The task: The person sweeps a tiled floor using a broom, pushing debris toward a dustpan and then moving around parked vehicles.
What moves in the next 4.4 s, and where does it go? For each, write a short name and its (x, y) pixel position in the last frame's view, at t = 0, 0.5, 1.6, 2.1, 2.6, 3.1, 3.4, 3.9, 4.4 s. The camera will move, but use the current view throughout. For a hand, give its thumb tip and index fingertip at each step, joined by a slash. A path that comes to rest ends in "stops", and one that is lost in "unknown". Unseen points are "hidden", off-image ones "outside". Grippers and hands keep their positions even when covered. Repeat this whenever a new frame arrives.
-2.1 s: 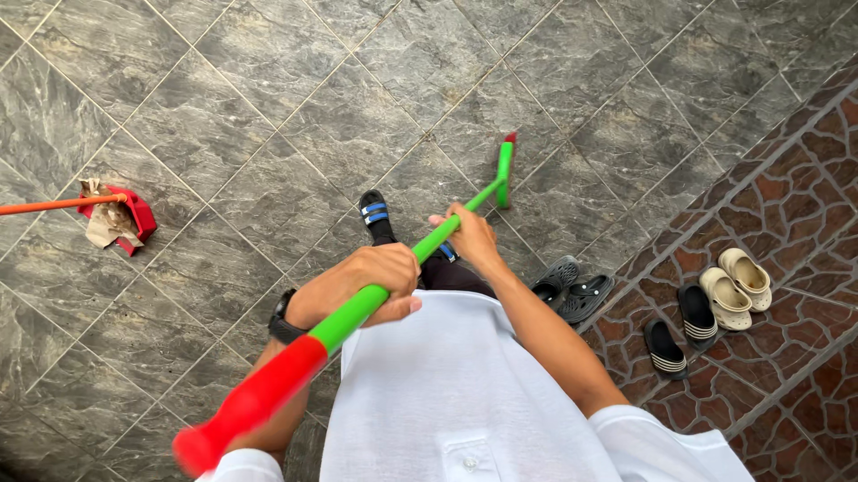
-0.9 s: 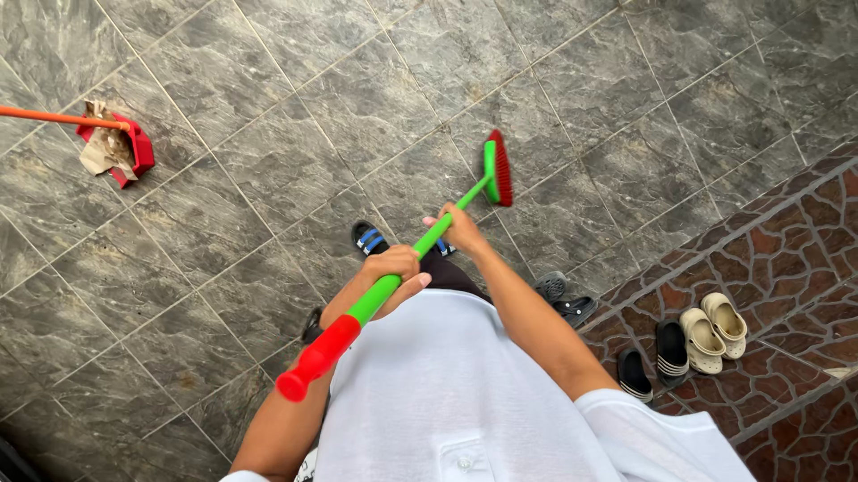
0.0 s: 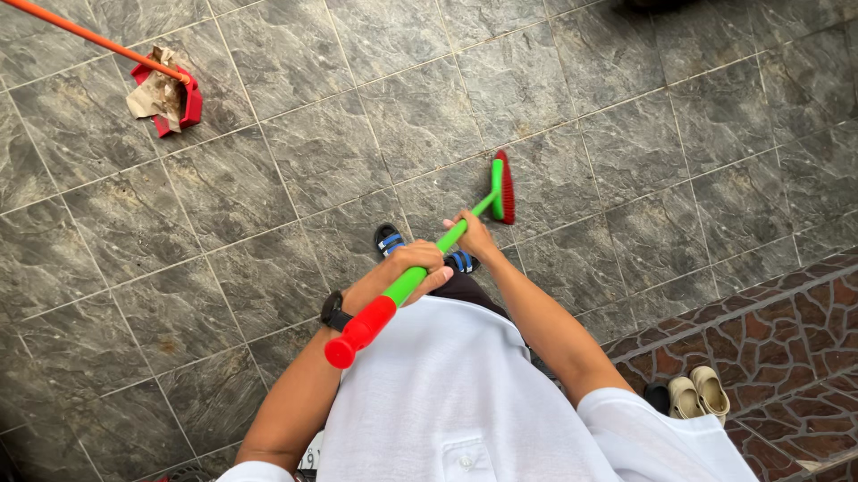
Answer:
green and red broom: (449, 238) (405, 244) (394, 239) (428, 220) (496, 201) (475, 202) (513, 194) (518, 170) (494, 131)
left hand: (451, 276)/(429, 280) (396, 311)/(363, 312) (361, 296)/(347, 309) (450, 259)/(432, 271) (510, 235)/(497, 241) (525, 241)/(503, 250) (550, 244)/(528, 254) (557, 194)/(540, 203) (520, 156)/(491, 164)
right hand: (445, 223)/(458, 225) (408, 232)/(414, 226) (425, 228)/(425, 220) (413, 210)/(427, 204) (485, 192)/(498, 183) (451, 201)/(462, 193) (495, 183)/(500, 172) (500, 170)/(503, 161) (484, 143)/(491, 133)

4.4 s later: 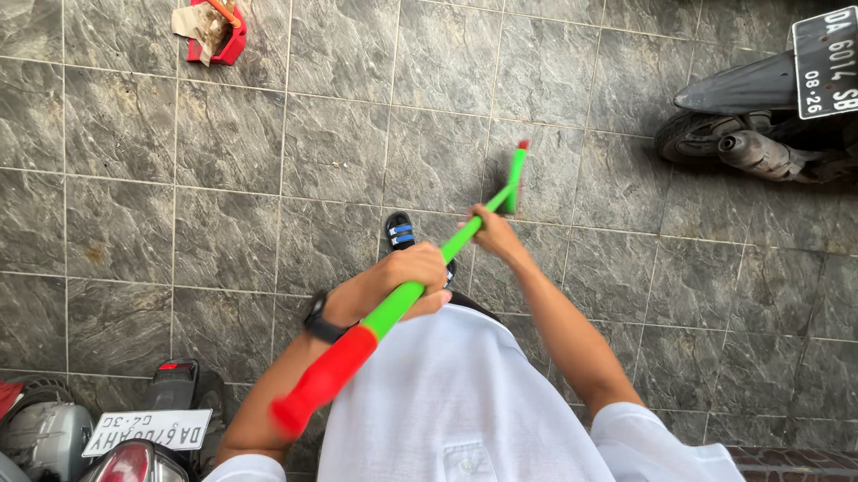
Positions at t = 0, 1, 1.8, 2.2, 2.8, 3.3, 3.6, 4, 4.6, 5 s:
green and red broom: (459, 240) (479, 211) (548, 196) (604, 198) (602, 177) (581, 158) (563, 123) (592, 131) (529, 94) (576, 95)
left hand: (445, 302)/(415, 299) (466, 239)/(449, 243) (605, 250)/(564, 235) (644, 230)/(620, 225) (679, 213)/(646, 206) (645, 177)/(608, 169) (663, 135)/(624, 130) (628, 125)/(608, 129) (620, 89)/(577, 94) (614, 73)/(597, 83)
right hand: (459, 231)/(470, 224) (484, 206)/(496, 202) (514, 198)/(520, 194) (575, 191)/(589, 180) (563, 184)/(569, 177) (547, 168)/(552, 159) (510, 144)/(517, 141) (569, 142)/(577, 137) (491, 112)/(493, 119) (554, 113)/(565, 114)

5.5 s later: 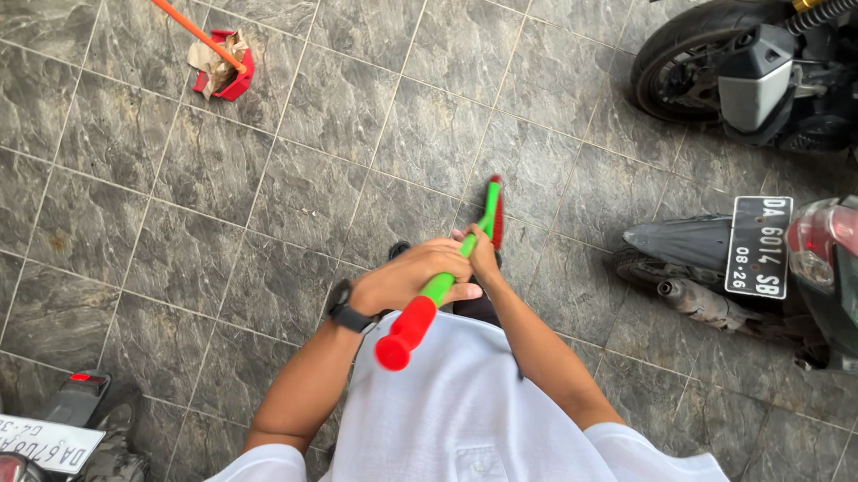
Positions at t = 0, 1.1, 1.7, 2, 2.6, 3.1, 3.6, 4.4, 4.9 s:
green and red broom: (466, 246) (530, 251) (570, 234) (557, 226) (585, 225) (532, 217) (541, 258) (463, 264) (416, 261)
left hand: (477, 298)/(448, 292) (572, 297)/(550, 293) (576, 258)/(569, 258) (592, 256)/(578, 248) (592, 249)/(587, 250) (563, 234)/(540, 238) (549, 271)/(538, 273) (462, 311)/(436, 312) (417, 299)/(391, 308)
right hand: (466, 227)/(462, 230) (503, 240)/(513, 243) (553, 233)/(569, 206) (528, 218)/(533, 222) (572, 224)/(585, 203) (514, 225)/(512, 213) (532, 257)/(544, 245) (462, 250)/(476, 249) (418, 240)/(429, 241)

